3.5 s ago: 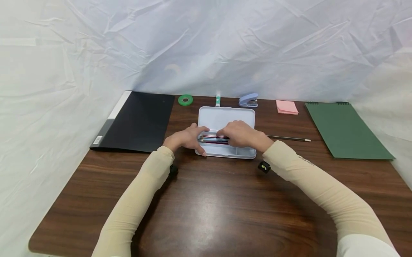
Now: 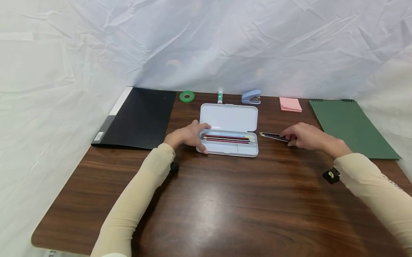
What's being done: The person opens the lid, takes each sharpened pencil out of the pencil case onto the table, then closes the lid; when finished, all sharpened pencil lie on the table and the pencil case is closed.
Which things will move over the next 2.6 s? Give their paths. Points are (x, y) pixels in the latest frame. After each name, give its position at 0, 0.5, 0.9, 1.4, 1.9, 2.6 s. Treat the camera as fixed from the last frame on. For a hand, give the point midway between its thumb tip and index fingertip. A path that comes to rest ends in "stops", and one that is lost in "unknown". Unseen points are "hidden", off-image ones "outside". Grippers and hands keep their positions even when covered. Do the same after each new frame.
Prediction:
right hand: (288, 141) (292, 141) (294, 138) (295, 137) (297, 136) (291, 133)

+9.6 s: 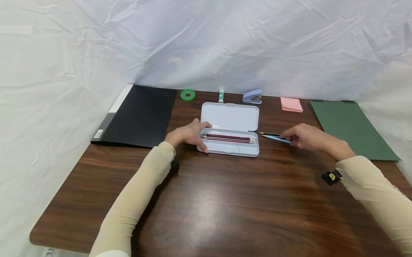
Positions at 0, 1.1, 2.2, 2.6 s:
right hand: (289, 140) (294, 141) (289, 132) (258, 126)

